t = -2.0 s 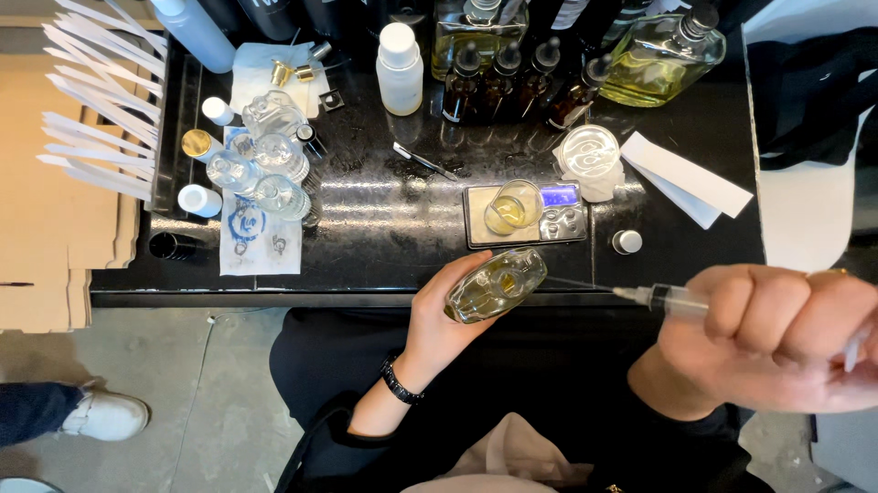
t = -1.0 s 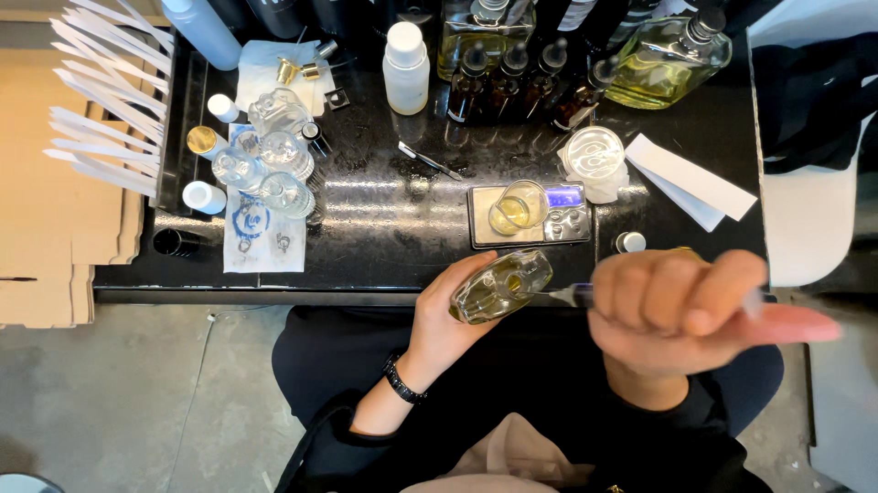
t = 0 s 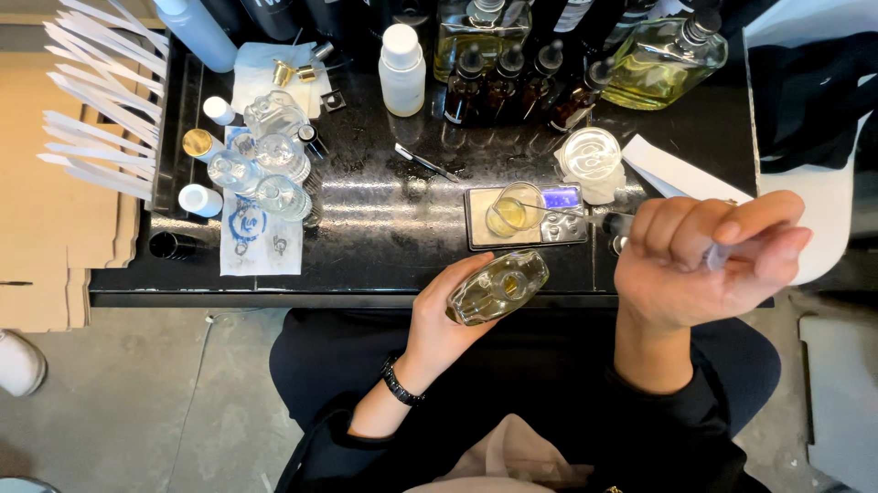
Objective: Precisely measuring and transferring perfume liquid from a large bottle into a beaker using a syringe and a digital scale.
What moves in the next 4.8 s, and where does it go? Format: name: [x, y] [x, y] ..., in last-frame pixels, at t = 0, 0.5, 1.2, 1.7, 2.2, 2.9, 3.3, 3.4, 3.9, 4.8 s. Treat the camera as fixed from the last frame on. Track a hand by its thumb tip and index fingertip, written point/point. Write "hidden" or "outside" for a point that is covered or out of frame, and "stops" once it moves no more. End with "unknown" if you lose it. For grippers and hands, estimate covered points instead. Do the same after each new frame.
syringe with long needle: [652, 234] [716, 335] [619, 312] [623, 309] [688, 259] [685, 270] [647, 333] [634, 334] [635, 325] [627, 214]
right hand: [805, 243]/[726, 241] outside/[842, 398] [753, 354]/[628, 332] [766, 354]/[634, 331] [870, 318]/[770, 316] [867, 327]/[798, 330] [837, 405]/[737, 395] [768, 386]/[655, 370] [791, 383]/[666, 358] [741, 180]/[688, 198]

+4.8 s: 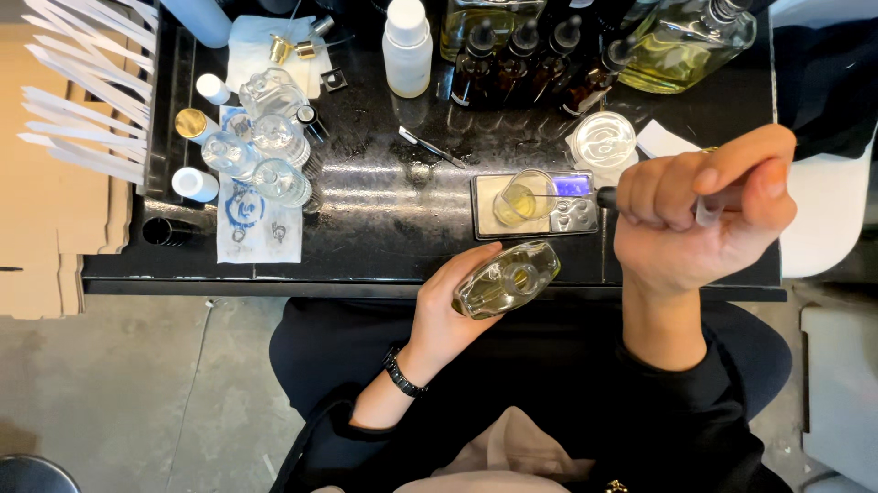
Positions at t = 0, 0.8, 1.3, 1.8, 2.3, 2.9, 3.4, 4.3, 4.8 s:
syringe with long needle: [645, 203] [633, 304] [652, 298] [673, 222] [657, 210] [621, 288] [611, 277] [662, 219] [745, 328]
right hand: [775, 167]/[712, 186] [774, 342]/[653, 340] [828, 335]/[703, 334] [869, 252]/[752, 251] [835, 217]/[741, 215] [746, 321]/[634, 323] [700, 299]/[599, 306] [802, 205]/[729, 215] [832, 366]/[853, 394]

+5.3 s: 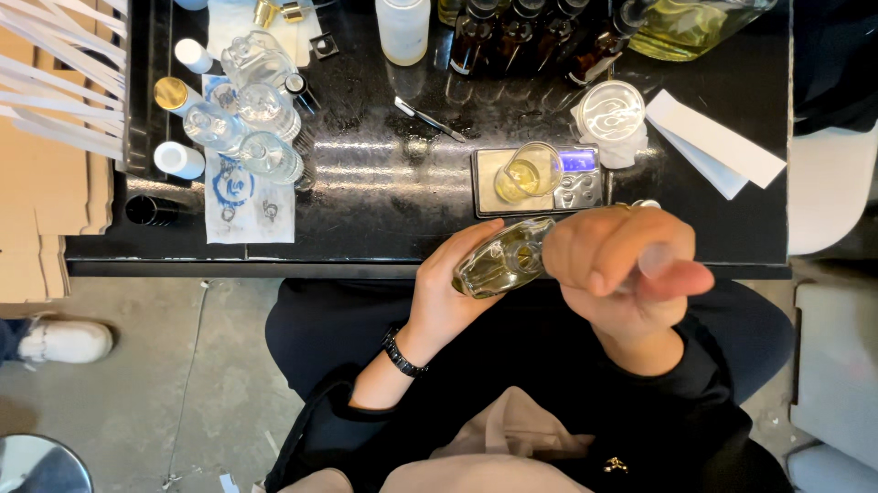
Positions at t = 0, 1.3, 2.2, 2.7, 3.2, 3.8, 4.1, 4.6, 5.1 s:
syringe with long needle: [620, 256] [671, 187] [653, 281] [634, 267] [706, 214] [717, 212] [725, 327] [613, 254] [640, 224]
right hand: [708, 284]/[601, 292] [827, 157]/[739, 179] [841, 336]/[702, 330] [782, 304]/[647, 299] outside/[814, 285] outside/[831, 257] outside/[837, 414] [705, 276]/[597, 287] unknown

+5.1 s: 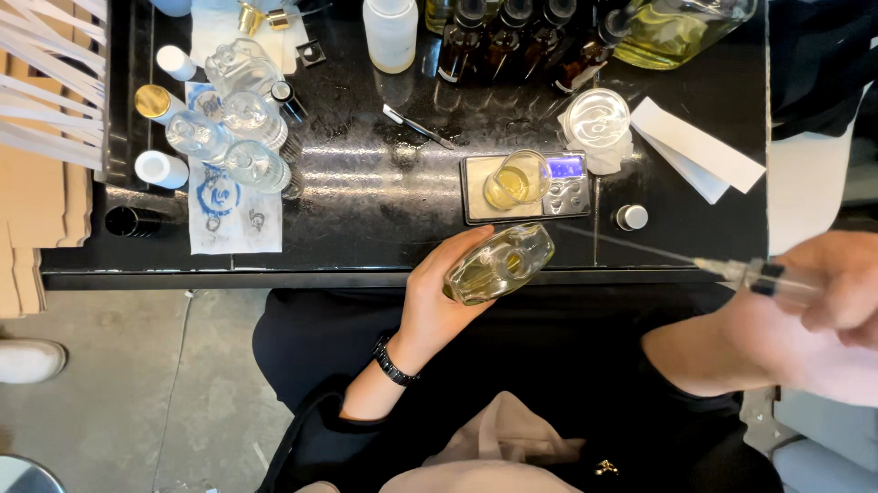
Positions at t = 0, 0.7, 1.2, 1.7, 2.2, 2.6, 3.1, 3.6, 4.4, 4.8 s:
syringe with long needle: [624, 226] [659, 185] [681, 321] [598, 252] [731, 236] [653, 191] [739, 328] [586, 250] [697, 222] [648, 191]

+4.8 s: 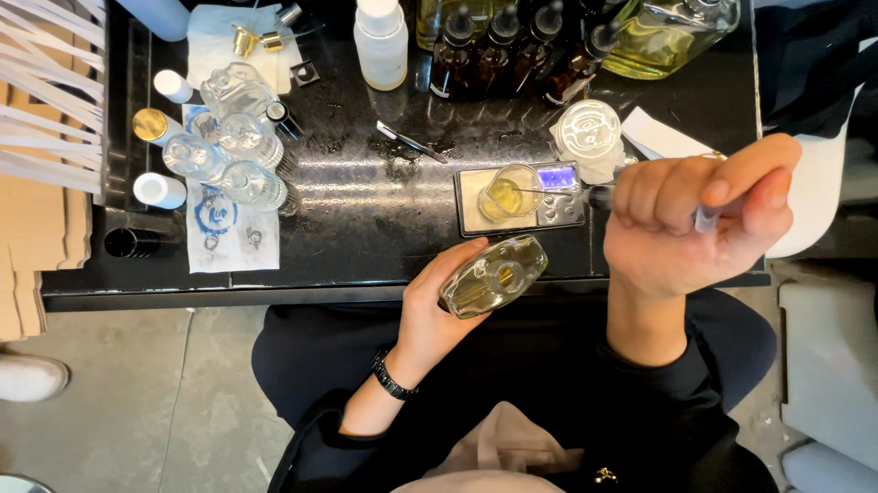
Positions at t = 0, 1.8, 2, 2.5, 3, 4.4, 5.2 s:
syringe with long needle: [645, 205] hidden [683, 225] [657, 214] [717, 338] [651, 217] [658, 324]

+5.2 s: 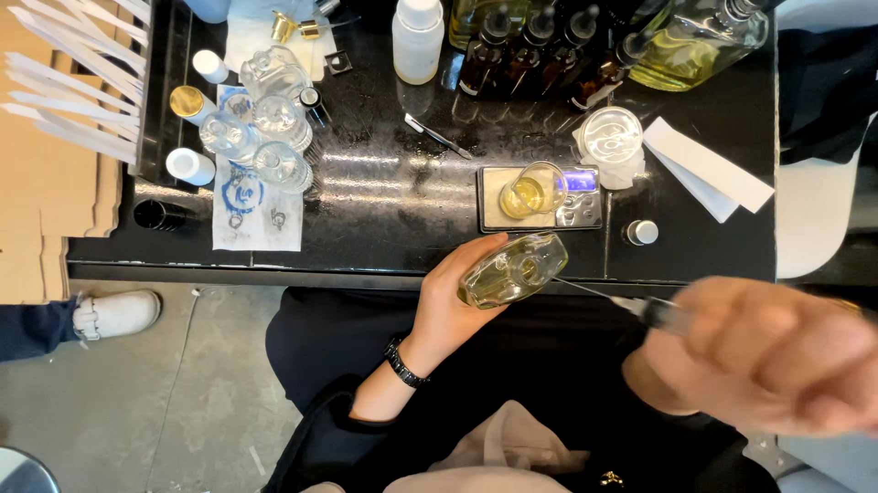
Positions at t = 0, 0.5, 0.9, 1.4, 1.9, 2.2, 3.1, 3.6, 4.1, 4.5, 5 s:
syringe with long needle: [686, 323] [619, 281] [785, 326] [664, 218] [751, 320] [652, 314] [808, 335] [669, 217] [722, 345] [613, 278] [769, 335]
right hand: [850, 405]/[791, 405] [711, 314]/[601, 315] [858, 378]/[862, 391] [809, 211]/[733, 223] outside/[846, 389] [826, 383]/[691, 363] [855, 407]/[836, 391] [824, 212]/[744, 220] [853, 438]/[826, 431] [692, 306]/[590, 312] [844, 385]/[857, 393]

